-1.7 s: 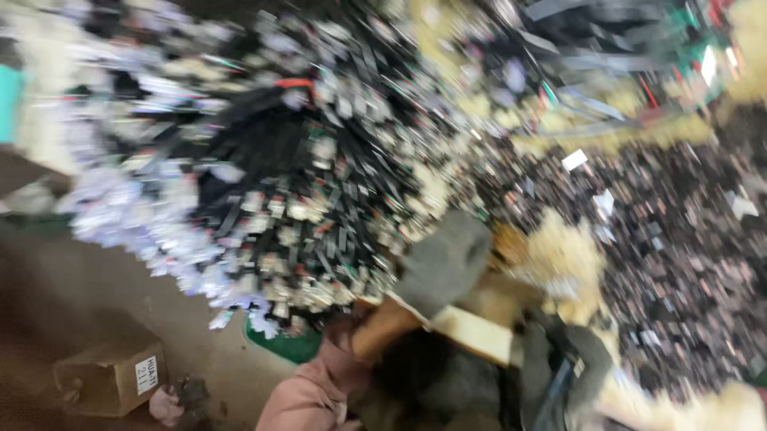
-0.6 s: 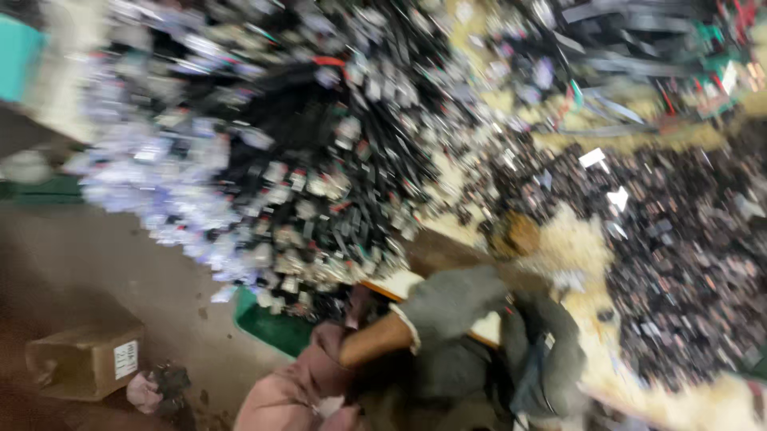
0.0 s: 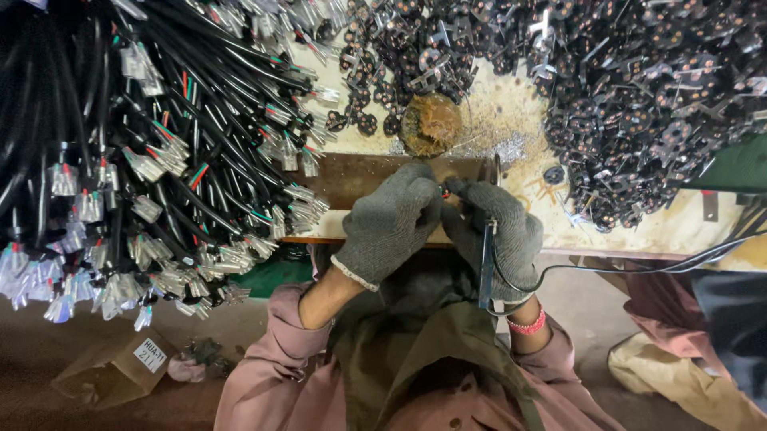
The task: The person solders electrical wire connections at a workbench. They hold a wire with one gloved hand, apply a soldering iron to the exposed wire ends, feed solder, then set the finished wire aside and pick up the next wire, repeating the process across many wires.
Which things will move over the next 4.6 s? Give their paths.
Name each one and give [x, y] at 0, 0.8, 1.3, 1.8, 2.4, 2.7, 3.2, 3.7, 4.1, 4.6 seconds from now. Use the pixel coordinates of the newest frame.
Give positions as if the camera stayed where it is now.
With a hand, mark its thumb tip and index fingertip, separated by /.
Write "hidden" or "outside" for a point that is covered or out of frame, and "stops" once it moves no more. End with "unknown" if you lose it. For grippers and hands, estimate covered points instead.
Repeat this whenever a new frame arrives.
blue-handled soldering iron: [489, 239] [500, 262] [484, 257] [486, 258] [486, 256] [484, 252] [490, 248] [489, 243] [542, 251] [588, 225]
round black contact disc: [446, 192] [441, 191] [440, 189] hidden hidden hidden [441, 182] [441, 182] [442, 183] [416, 189]
left hand: [435, 204]/[430, 197] [432, 206]/[427, 198] [432, 210]/[430, 193] [437, 196]/[430, 189] [434, 202]/[432, 189] [435, 204]/[431, 192] [438, 209]/[430, 192] [433, 196]/[430, 187] [436, 199]/[436, 187] [412, 196]/[413, 188]
right hand: [448, 211]/[459, 188] [475, 236]/[477, 218] [452, 246]/[466, 226] [453, 247]/[467, 225] [457, 238]/[469, 223] [452, 238]/[465, 220] [454, 233]/[471, 215] [460, 231]/[476, 212] [501, 223]/[526, 208] [552, 176]/[582, 166]

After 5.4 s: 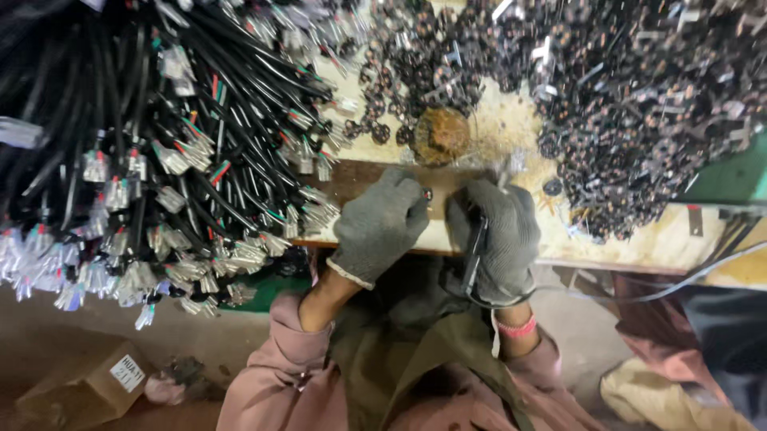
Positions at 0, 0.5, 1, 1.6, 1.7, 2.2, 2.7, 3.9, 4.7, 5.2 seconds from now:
blue-handled soldering iron: [482, 232] [470, 256] [552, 303] [516, 252] [534, 247] [536, 238] [575, 270] [509, 278] [512, 261] [514, 266]
black cable with coloured leads: [422, 199] [423, 198] [426, 214] [403, 232] [415, 245] hidden hidden hidden hidden hidden
round black contact disc: [428, 194] [427, 193] [430, 210] [455, 212] [483, 239] hidden hidden hidden hidden hidden
black cable with coloured leads: hidden hidden hidden hidden hidden hidden [442, 281] [428, 249] [429, 253] [431, 257]
left hand: [423, 200]/[415, 200] [420, 205]/[414, 206] [424, 220]/[423, 214] [405, 240]/[406, 219] [404, 260]/[412, 237] [369, 205]/[363, 167] [415, 314]/[424, 275] [424, 274]/[432, 251] [427, 256]/[429, 250] [433, 256]/[431, 246]
right hand: [455, 210]/[479, 189] [467, 233]/[451, 204] [504, 249]/[519, 230] [486, 227]/[509, 224] [511, 220]/[505, 227] [510, 221]/[516, 222] [518, 242]/[522, 225] [450, 266]/[454, 258] [462, 253]/[493, 229] [526, 251]/[503, 230]

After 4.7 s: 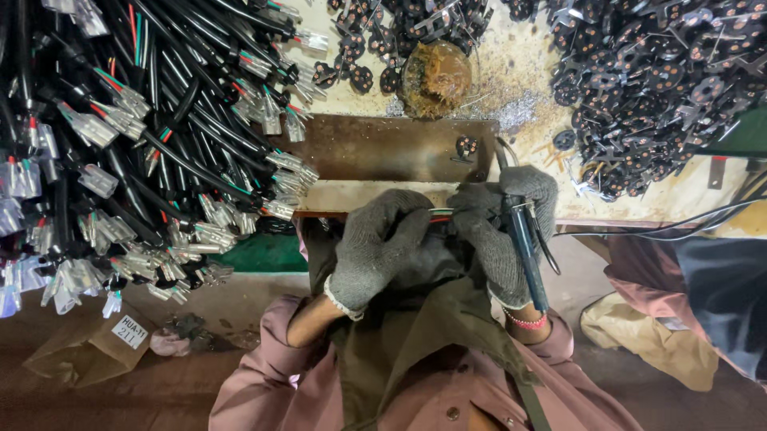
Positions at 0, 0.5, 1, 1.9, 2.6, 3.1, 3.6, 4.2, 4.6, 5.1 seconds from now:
blue-handled soldering iron: [519, 221] [517, 221] [520, 212] [504, 200] [508, 199] [467, 201] [512, 231] [480, 234] stops
round black contact disc: [466, 147] [466, 147] [466, 147] [456, 150] [428, 152] [426, 149] [432, 152] stops
black cable with coloured leads: [425, 215] [428, 216] [432, 207] [404, 161] [422, 195] [383, 171] [414, 183] hidden hidden hidden
left hand: [423, 219]/[426, 211] [430, 218]/[428, 207] [443, 203]/[437, 191] [411, 156]/[401, 151] [422, 198]/[419, 190] [383, 172]/[379, 164] [415, 170]/[409, 166] [422, 171]/[409, 167] [426, 175]/[421, 164] [424, 175]/[423, 163]
right hand: [463, 214]/[498, 186] [531, 205]/[506, 182] [499, 203]/[508, 174] [471, 176]/[485, 153] [447, 193]/[455, 177] [433, 161]/[454, 151] [471, 207]/[485, 208] [447, 218]/[462, 201] stops

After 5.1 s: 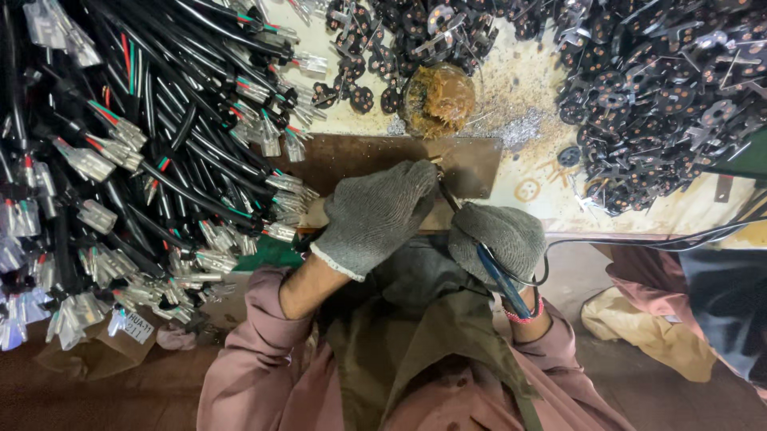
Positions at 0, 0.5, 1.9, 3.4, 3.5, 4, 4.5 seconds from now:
blue-handled soldering iron: [483, 251] [482, 247] [584, 301] [490, 242] [497, 242] [502, 247] [521, 232]
round black contact disc: [435, 169] [435, 169] [426, 177] [441, 196] [437, 186] [432, 180] [420, 161]
black cable with coloured leads: hidden hidden hidden [426, 211] [421, 208] [429, 215] [415, 200]
left hand: [427, 194]/[426, 182] [428, 196]/[429, 178] [417, 184]/[403, 191] [421, 212]/[419, 199] [424, 217]/[422, 203] [424, 233]/[433, 206] [420, 217]/[417, 205]
right hand: [450, 235]/[465, 217] [448, 237]/[465, 221] [552, 235]/[558, 225] [441, 237]/[459, 212] [442, 225]/[454, 209] [456, 218]/[482, 206] [463, 214]/[486, 207]

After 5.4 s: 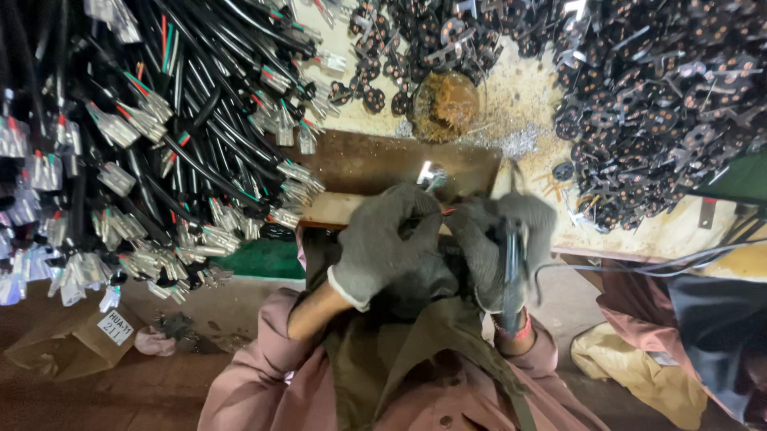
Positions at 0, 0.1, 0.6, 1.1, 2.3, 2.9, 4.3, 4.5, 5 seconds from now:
blue-handled soldering iron: [513, 245] [532, 257] [520, 235] [486, 240] [486, 234] [489, 255] stops
round black contact disc: [434, 177] [394, 147] [376, 71] [444, 190] hidden [442, 184] hidden [441, 181] hidden
black cable with coloured leads: [431, 210] [398, 183] [381, 124] [437, 203] [438, 192] [437, 189] hidden hidden hidden
left hand: [436, 220]/[433, 209] [416, 193]/[408, 183] [404, 137]/[397, 132] [418, 219]/[427, 201] [432, 198]/[425, 189] [436, 198]/[426, 187] [435, 206]/[432, 190] stops
right hand: [473, 217]/[505, 209] [490, 206]/[510, 209] [483, 191]/[514, 192] [450, 202]/[456, 191] [446, 201]/[458, 179] [459, 242]/[473, 224] [457, 236]/[472, 219] [457, 234]/[473, 218] [461, 228]/[476, 214]

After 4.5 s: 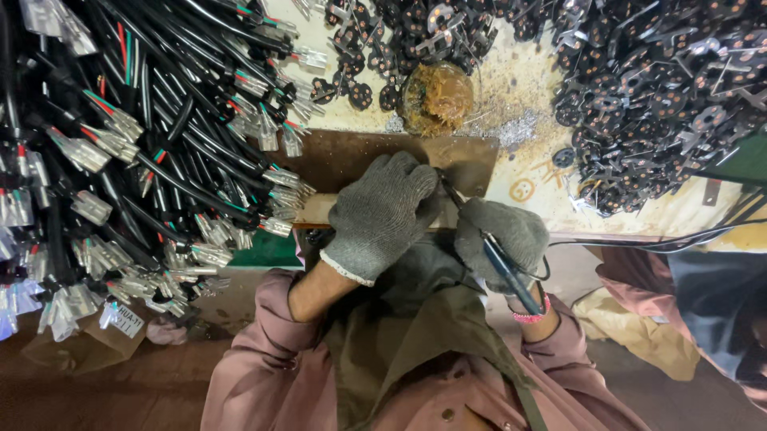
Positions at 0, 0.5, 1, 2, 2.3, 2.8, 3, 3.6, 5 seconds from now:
blue-handled soldering iron: [489, 244] [489, 246] [486, 249] [494, 242] [501, 245] [494, 241] [562, 294] [499, 237] [513, 221]
round black contact disc: [437, 174] hidden hidden [416, 179] [415, 177] [415, 180] [425, 182] [448, 186] hidden
round black contact disc: hidden hidden hidden [484, 159] [467, 179] [459, 162] [469, 158] [469, 158] hidden
left hand: [433, 196]/[429, 185] [434, 199]/[428, 185] [431, 200]/[425, 187] [403, 184]/[402, 187] [404, 187]/[401, 188] [405, 183]/[396, 191] [415, 190]/[414, 193] [403, 217]/[396, 200] [465, 229]/[460, 214]
right hand: [457, 227]/[472, 211] [460, 221]/[476, 206] [461, 219]/[475, 207] [487, 192]/[488, 179] [474, 205]/[493, 192] [484, 209]/[475, 184] [519, 230]/[516, 219] [469, 198]/[483, 169] [443, 204]/[459, 186]

